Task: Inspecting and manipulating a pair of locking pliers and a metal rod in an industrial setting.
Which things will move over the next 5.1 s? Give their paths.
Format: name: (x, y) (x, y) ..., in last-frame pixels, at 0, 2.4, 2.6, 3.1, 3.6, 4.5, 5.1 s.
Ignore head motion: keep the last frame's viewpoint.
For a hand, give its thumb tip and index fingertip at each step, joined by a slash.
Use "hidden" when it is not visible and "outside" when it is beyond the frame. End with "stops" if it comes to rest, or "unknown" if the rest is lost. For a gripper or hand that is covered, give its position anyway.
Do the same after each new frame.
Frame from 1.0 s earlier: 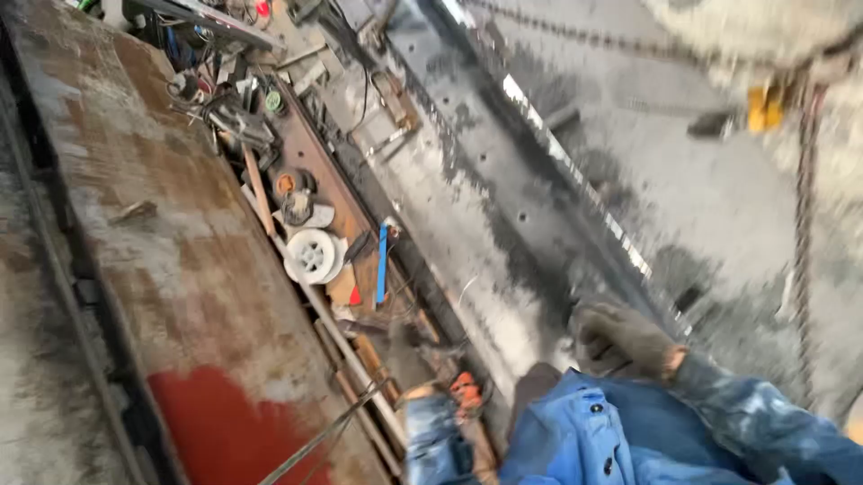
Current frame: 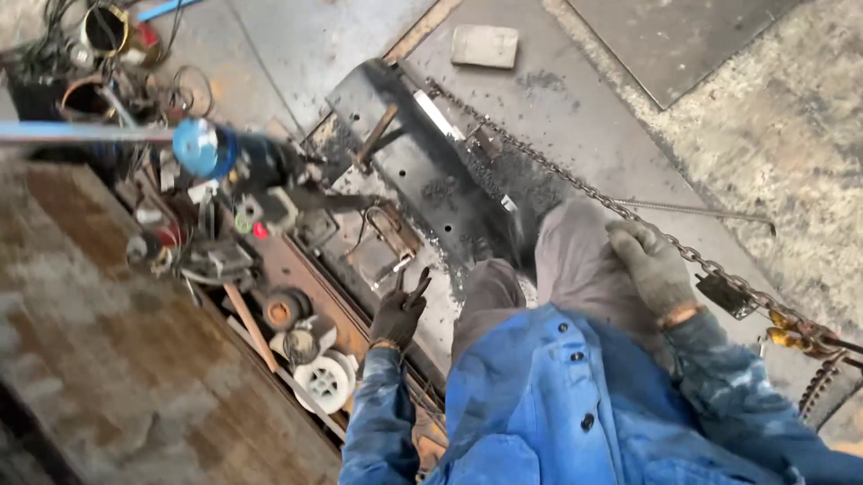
dark metal locking pliers: (410, 296) outside (695, 1) outside (862, 7) (779, 49) (838, 45)
left hand: (423, 299)/(414, 303) outside outside/(712, 14) outside/(816, 9) (850, 52)/(823, 67) (773, 76)/(774, 85) (776, 85)/(765, 106)
right hand: (620, 237)/(611, 229) (702, 77)/(699, 89) (786, 7)/(818, 27) (862, 53)/outside outside (862, 69)/outside outside

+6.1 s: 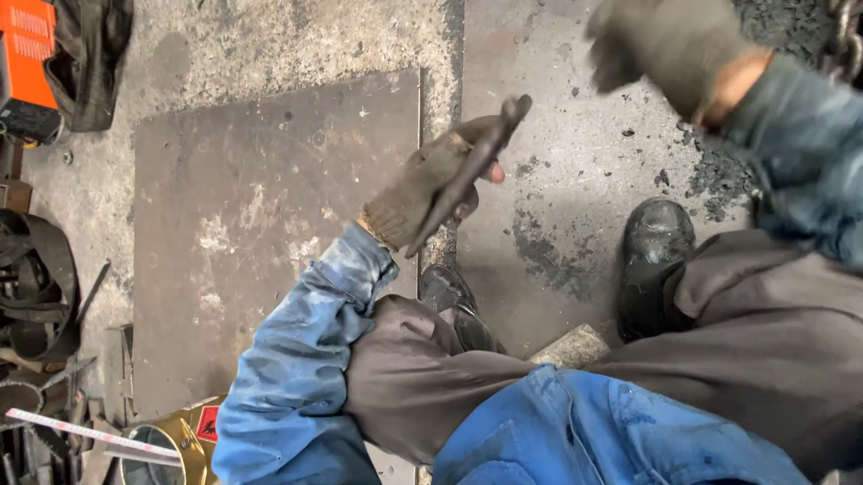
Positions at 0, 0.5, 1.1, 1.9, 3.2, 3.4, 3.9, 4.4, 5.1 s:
dark metal locking pliers: (467, 175) (449, 188) (445, 163) (449, 165) (509, 146) (497, 142) (507, 152) (523, 71) (542, 52)
left hand: (457, 133)/(497, 120) (403, 121)/(501, 138) (400, 107)/(447, 138) (428, 137)/(450, 131) (429, 108)/(451, 106) (429, 106)/(453, 111) (443, 116)/(455, 113) (477, 142)/(485, 131) (524, 143)/(518, 138)
right hand: (596, 43)/(592, 36) (525, 161)/(525, 135) (529, 177)/(553, 146) (538, 160)/(561, 132) (551, 169)/(550, 124) (529, 176)/(538, 119) (529, 175)/(532, 166) (524, 115)/(559, 142) (536, 72)/(536, 93)

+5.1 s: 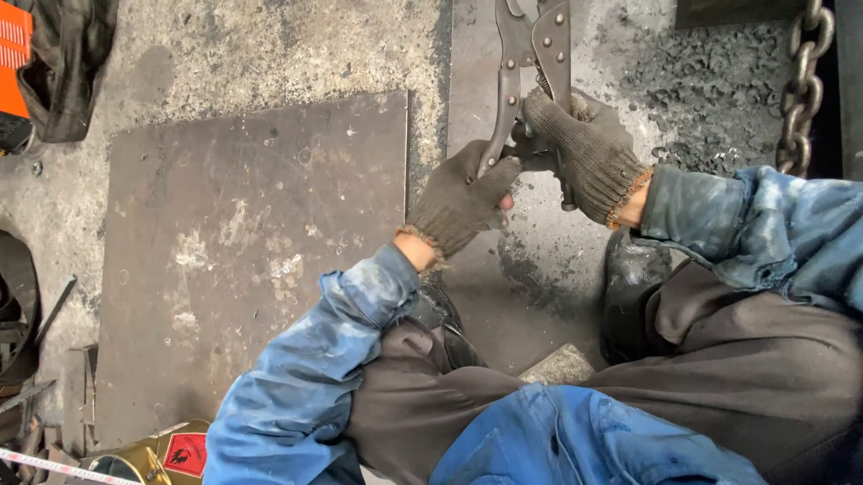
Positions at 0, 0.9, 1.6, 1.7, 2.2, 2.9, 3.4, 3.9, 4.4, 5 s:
dark metal locking pliers: (534, 84) (499, 115) (473, 130) (468, 141) (469, 98) (446, 139) (440, 135) (446, 136) (447, 144) (475, 131)
left hand: (516, 166)/(510, 161) (459, 149)/(465, 116) (473, 128)/(476, 132) (484, 129)/(479, 138) (447, 56)/(464, 57) (422, 101)/(443, 94) (411, 92)/(424, 85) (410, 90)/(417, 72) (415, 107)/(419, 69) (413, 109)/(425, 113)
right hand: (529, 102)/(528, 120) (508, 142)/(503, 141) (482, 180)/(489, 161) (479, 185)/(486, 161) (500, 176)/(483, 62) (485, 219)/(471, 76) (485, 222)/(463, 103) (486, 193)/(479, 125) (500, 202)/(502, 142) (534, 160)/(526, 110)

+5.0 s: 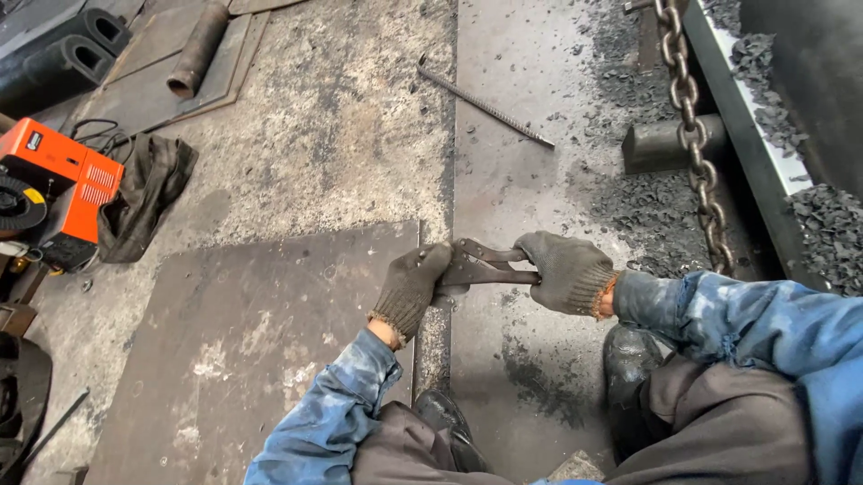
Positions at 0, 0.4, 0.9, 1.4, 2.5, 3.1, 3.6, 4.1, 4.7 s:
dark metal locking pliers: (488, 265) (490, 269) (496, 285) (509, 296) (509, 299) (496, 299) (492, 286) (495, 304) (490, 288)
left hand: (444, 247)/(451, 250) (458, 267)/(456, 263) (495, 318)/(480, 271) (496, 325)/(497, 288) (500, 332)/(495, 287) (486, 339)/(473, 298) (479, 315)/(466, 274) (482, 312)/(476, 294) (489, 317)/(468, 299)
right hand: (534, 289)/(526, 253) (546, 287)/(544, 263) (545, 297)/(535, 274) (545, 289)/(529, 279) (549, 304)/(547, 289) (556, 290)/(535, 274) (547, 298)/(537, 263) (518, 329)/(515, 273) (522, 256)/(508, 253)

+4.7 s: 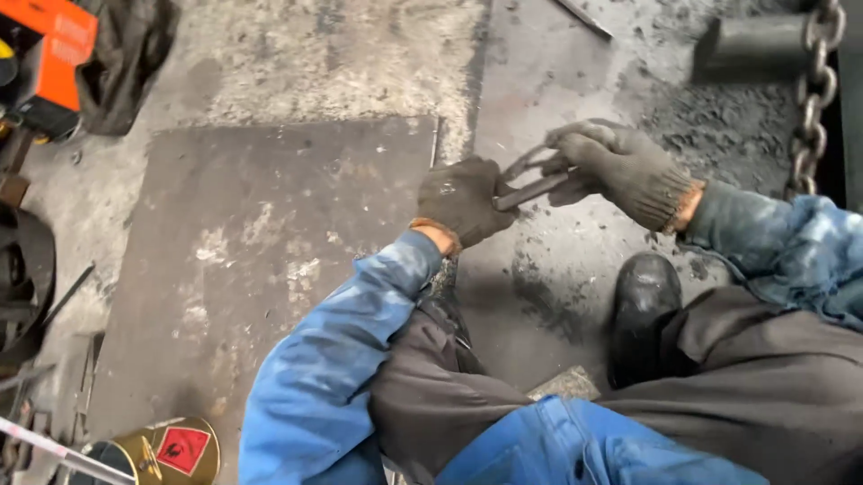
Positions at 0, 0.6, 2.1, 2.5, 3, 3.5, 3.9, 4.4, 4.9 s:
dark metal locking pliers: (523, 183) (533, 205) (468, 212) (460, 213) (464, 209) (463, 205) (460, 203) (465, 208) (477, 205)
left hand: (519, 217)/(495, 197) (518, 207)/(522, 192) (456, 145)/(463, 152) (453, 146)/(458, 155) (455, 144)/(459, 154) (450, 143)/(456, 150) (449, 141)/(455, 147) (459, 145)/(463, 159) (479, 160)/(481, 160)
right hand: (570, 143)/(550, 140) (561, 157)/(549, 140) (560, 205)/(549, 178) (554, 198)/(544, 176) (549, 211)/(544, 183) (545, 202)/(538, 178) (547, 196)/(547, 181) (552, 175)/(553, 176) (554, 202)/(555, 178)

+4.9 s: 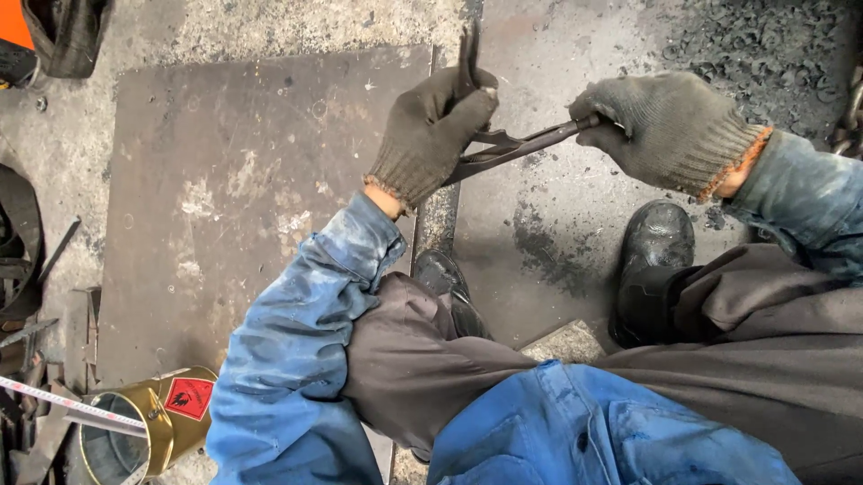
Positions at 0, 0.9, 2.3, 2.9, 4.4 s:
dark metal locking pliers: (485, 145) (478, 147) (450, 153) (451, 128) (459, 151)
left hand: (488, 90)/(491, 89) (477, 83)/(484, 70) (436, 53)/(456, 69) (438, 40)/(453, 56) (452, 46)/(465, 69)
right hand: (577, 140)/(580, 109) (576, 142)/(600, 122) (539, 153)/(531, 108) (552, 110)/(563, 122) (538, 154)/(536, 117)

